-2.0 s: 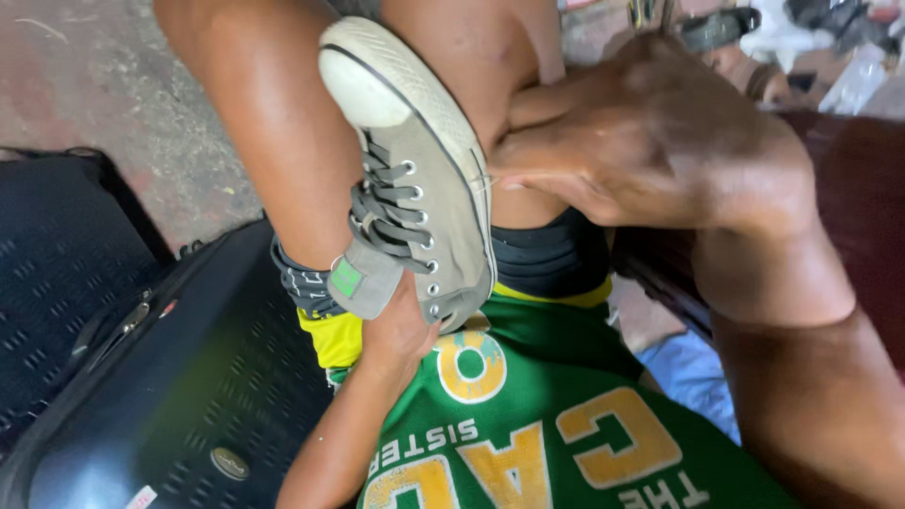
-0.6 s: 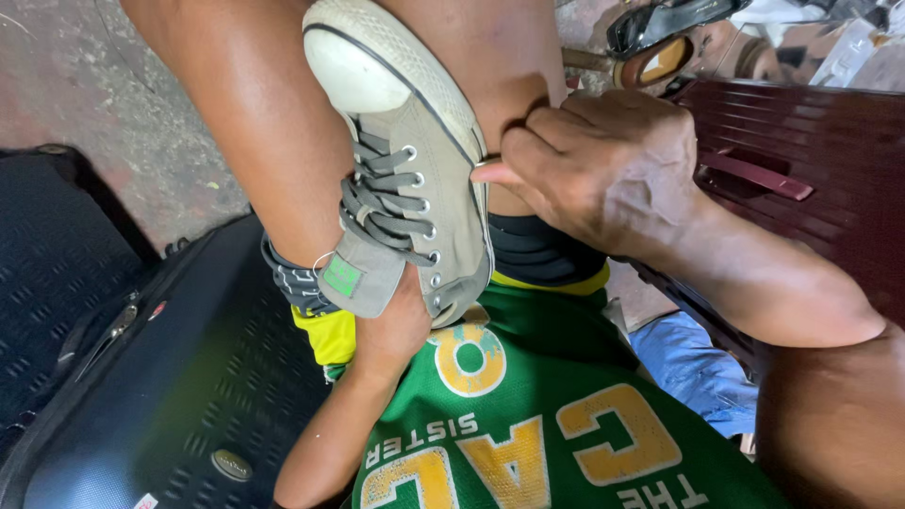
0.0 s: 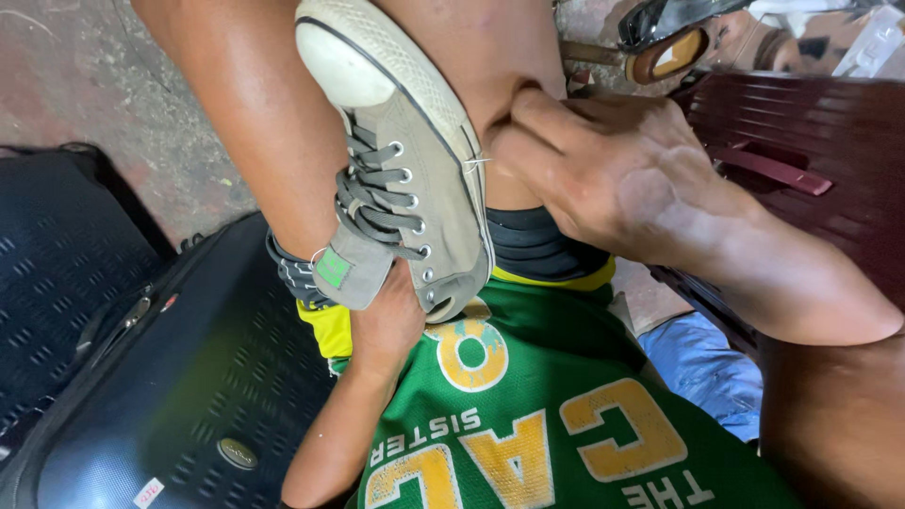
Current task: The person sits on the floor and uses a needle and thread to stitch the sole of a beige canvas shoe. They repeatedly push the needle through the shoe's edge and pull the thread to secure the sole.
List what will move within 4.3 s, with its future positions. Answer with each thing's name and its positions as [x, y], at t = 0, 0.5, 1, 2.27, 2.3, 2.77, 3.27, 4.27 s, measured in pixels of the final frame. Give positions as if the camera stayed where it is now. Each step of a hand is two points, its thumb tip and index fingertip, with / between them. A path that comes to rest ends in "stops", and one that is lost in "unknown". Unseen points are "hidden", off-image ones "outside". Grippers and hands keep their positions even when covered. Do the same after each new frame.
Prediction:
beige canvas sneaker: [407, 164] [410, 166] [406, 163] [456, 125] [454, 126] [442, 138] [445, 157] [420, 148]
wooden-handled stitching awl: [492, 160] [485, 156] hidden hidden hidden [633, 201] hidden hidden
white stitching thread: [477, 161] [476, 158] hidden [497, 158] [487, 172] [506, 183] [504, 142] [506, 219]
left hand: [426, 272]/[421, 234] [426, 275]/[426, 234] [422, 271]/[418, 231] [468, 168]/[468, 163] [460, 168]/[459, 160] [504, 192]/[501, 102] [536, 237]/[460, 106] [459, 261]/[406, 204]
right hand: [525, 170]/[517, 151] [517, 154]/[493, 150] [458, 183]/[522, 154] [516, 224]/[545, 193] [517, 221]/[545, 189] [561, 218]/[573, 203] outside [537, 173]/[534, 164]

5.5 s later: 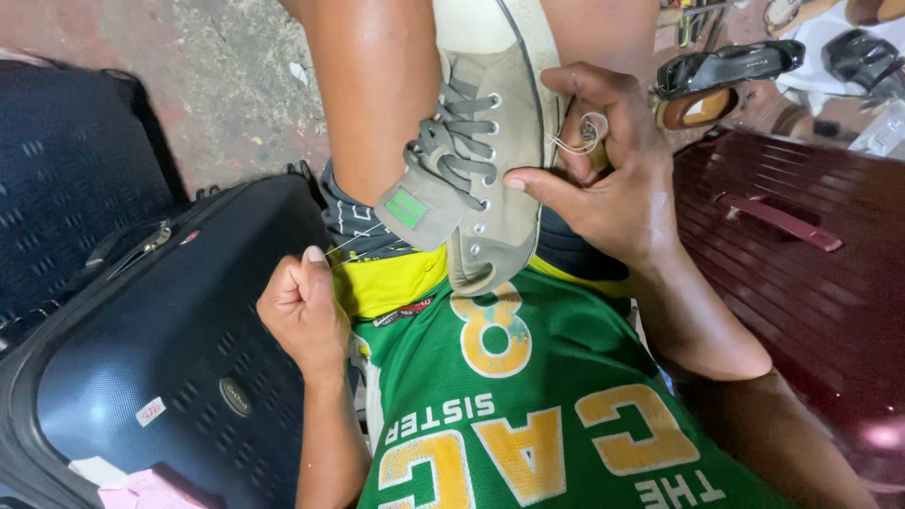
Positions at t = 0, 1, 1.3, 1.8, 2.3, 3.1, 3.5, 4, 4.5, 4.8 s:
beige canvas sneaker: [488, 141] [494, 125] [497, 127] [505, 118] [473, 136] [484, 125] [476, 124] [485, 115] [470, 135] [477, 126]
wooden-handled stitching awl: [588, 130] [588, 134] [587, 135] [592, 132] [645, 158] [718, 83] [558, 86] [697, 56] [604, 111] [587, 110]
white stitching thread: [353, 240] [562, 136] [340, 265] [643, 88] [589, 107] [601, 127] [620, 52] [616, 43] [640, 93] [641, 93]
left hand: [313, 252]/[313, 301] [338, 286]/[328, 335] [342, 291]/[333, 295] [483, 212]/[480, 197] [439, 228]/[436, 217] [460, 209]/[464, 189] [463, 204]/[466, 197] [430, 239]/[446, 170] [475, 251]/[464, 198] [484, 235]/[471, 175]
right hand: [510, 179]/[562, 90] [512, 171]/[556, 75] [512, 171]/[557, 81] [526, 176]/[562, 78] [584, 211]/[639, 53] [679, 93]/[655, 117] [511, 56]/[536, 73] [763, 7]/[705, 12] [640, 129]/[626, 98] [616, 130]/[598, 95]

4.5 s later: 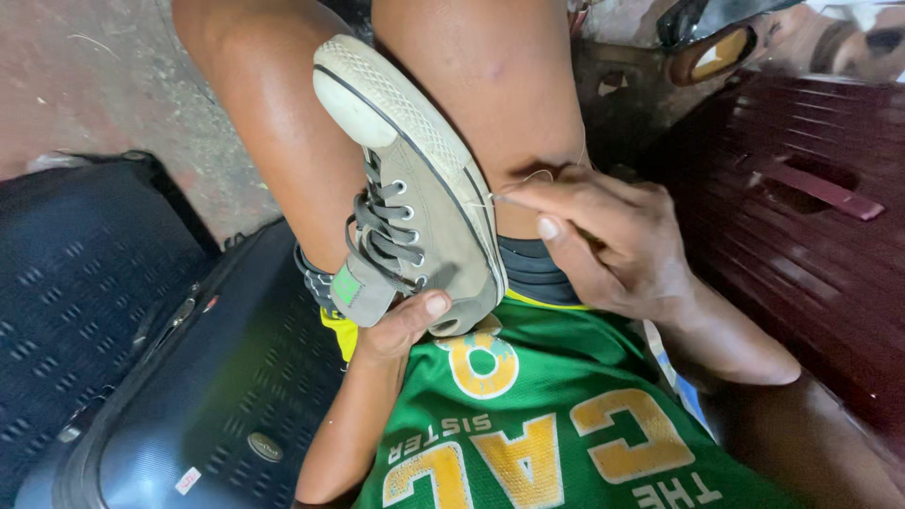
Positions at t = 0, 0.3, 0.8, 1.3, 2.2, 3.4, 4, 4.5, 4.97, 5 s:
beige canvas sneaker: [421, 191] [419, 191] [416, 189] [418, 191] [370, 219] [431, 185] [426, 187] [427, 186] [414, 197] [415, 198]
wooden-handled stitching awl: [502, 201] [489, 197] [476, 191] [462, 193] hidden [456, 224] hidden hidden hidden hidden
white stitching thread: [534, 177] [541, 170] [526, 173] [489, 179] [326, 338] [319, 269] [325, 267] stops
left hand: [442, 306]/[430, 250] [440, 299]/[424, 236] [449, 298]/[436, 246] [458, 304]/[455, 273] [313, 344]/[340, 356] [416, 287]/[428, 292] [417, 254]/[419, 222] [426, 260]/[426, 231] stops
right hand: [543, 211]/[520, 186] [526, 207]/[494, 185] [525, 218]/[480, 182] [530, 246]/[485, 199] [473, 215]/[466, 215] [463, 231]/[471, 215] [490, 200]/[491, 193] [477, 227]/[466, 194] [463, 222]/[536, 205] [461, 223]/[538, 209]

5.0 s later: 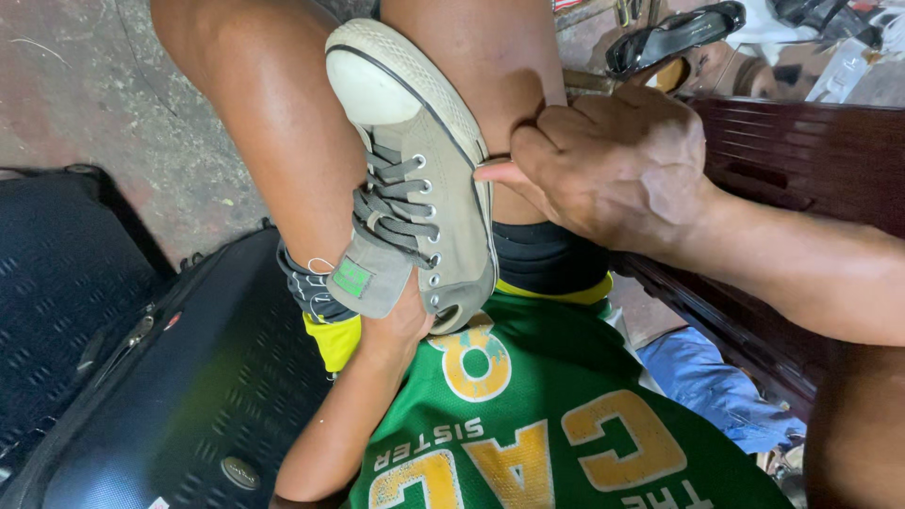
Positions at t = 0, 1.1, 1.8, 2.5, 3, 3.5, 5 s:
beige canvas sneaker: [421, 180] [460, 159] [471, 147] [460, 146] [453, 147] [419, 197] [414, 200]
wooden-handled stitching awl: hidden [559, 158] [641, 198] [574, 200] [533, 202] [527, 165] [504, 175]
white stitching thread: [320, 264] [531, 159] [488, 172] [534, 139] [503, 141] [499, 165] [361, 326]
left hand: [419, 253]/[417, 226] [529, 193]/[513, 168] [478, 194]/[466, 128] [543, 217]/[477, 82] [534, 213]/[485, 91] [382, 305]/[332, 261] [356, 351]/[345, 378]
right hand: [483, 188]/[562, 167] [558, 159]/[619, 146] [618, 235]/[607, 229] unknown

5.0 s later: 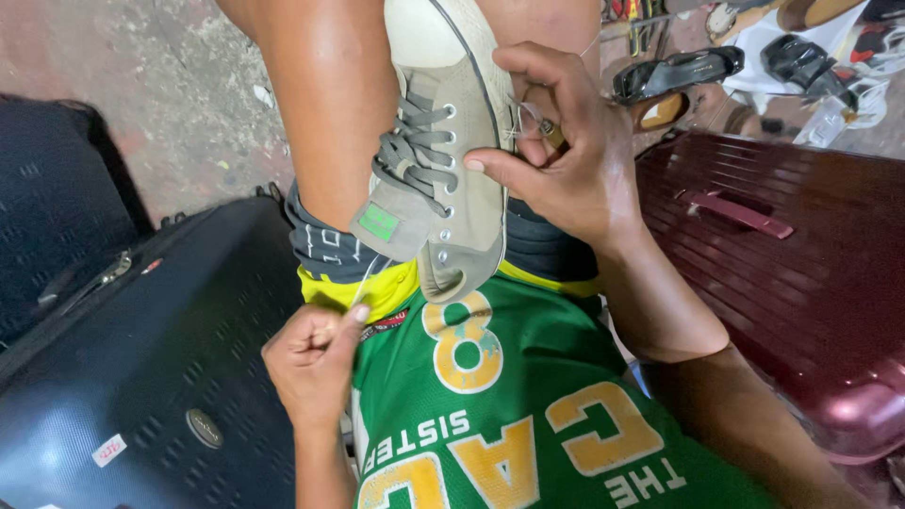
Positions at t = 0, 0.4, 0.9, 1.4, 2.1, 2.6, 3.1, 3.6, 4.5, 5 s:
beige canvas sneaker: [450, 144] [454, 135] [460, 137] [462, 128] [463, 127] [442, 140] [444, 138] stops
wooden-handled stitching awl: [546, 129] [557, 121] [557, 123] [544, 124] [561, 127] [566, 121] [550, 95] [531, 64] [530, 98] [519, 95]
white stitching thread: [368, 277] [532, 123] [527, 126] [510, 126] [578, 62] [521, 146] [571, 37] [572, 32] [558, 70] [558, 70]
left hand: [351, 314]/[336, 341] [303, 308]/[301, 322] [431, 223]/[428, 222] [345, 275]/[343, 274] [453, 216]/[448, 196] [433, 247]/[434, 224] [434, 214]/[442, 214] [422, 222]/[425, 217] [451, 206]/[436, 166] [455, 209]/[448, 170]
right hand: [472, 156]/[515, 63] [474, 146]/[517, 54] [481, 155]/[526, 56] [482, 153]/[525, 50] [508, 173]/[557, 16] [514, 163]/[550, 69] [554, 87]/[562, 100] [488, 43]/[501, 71] [554, 119]/[537, 83] [555, 126]/[530, 80]

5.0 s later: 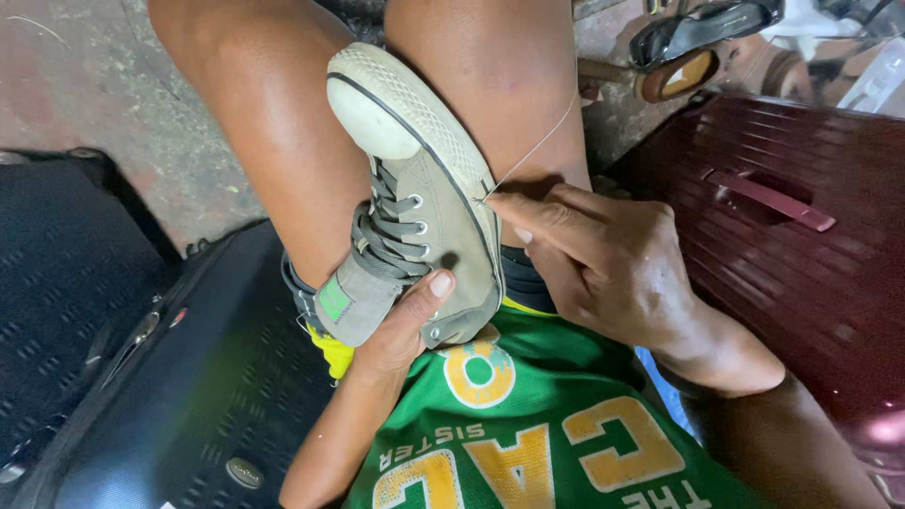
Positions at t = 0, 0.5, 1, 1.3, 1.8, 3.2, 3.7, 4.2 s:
beige canvas sneaker: [424, 201] [421, 202] [410, 206] [406, 216] [396, 243] [428, 203] [435, 190] [431, 199]
wooden-handled stitching awl: [492, 201] [478, 200] [473, 208] [471, 213] [466, 222] [484, 214] hidden hidden
left hand: [446, 284]/[439, 234] [458, 282]/[460, 249] [452, 283]/[455, 250] [356, 342]/[371, 329] [323, 308]/[305, 295] [423, 242]/[443, 204] [445, 253]/[451, 229] [445, 258]/[444, 238]
right hand: [536, 226]/[502, 190] [533, 261]/[491, 203] [488, 240]/[463, 203] [517, 224]/[506, 220] [491, 230]/[479, 213] [515, 208]/[498, 208] [499, 233]/[501, 209] [497, 220]/[581, 193]

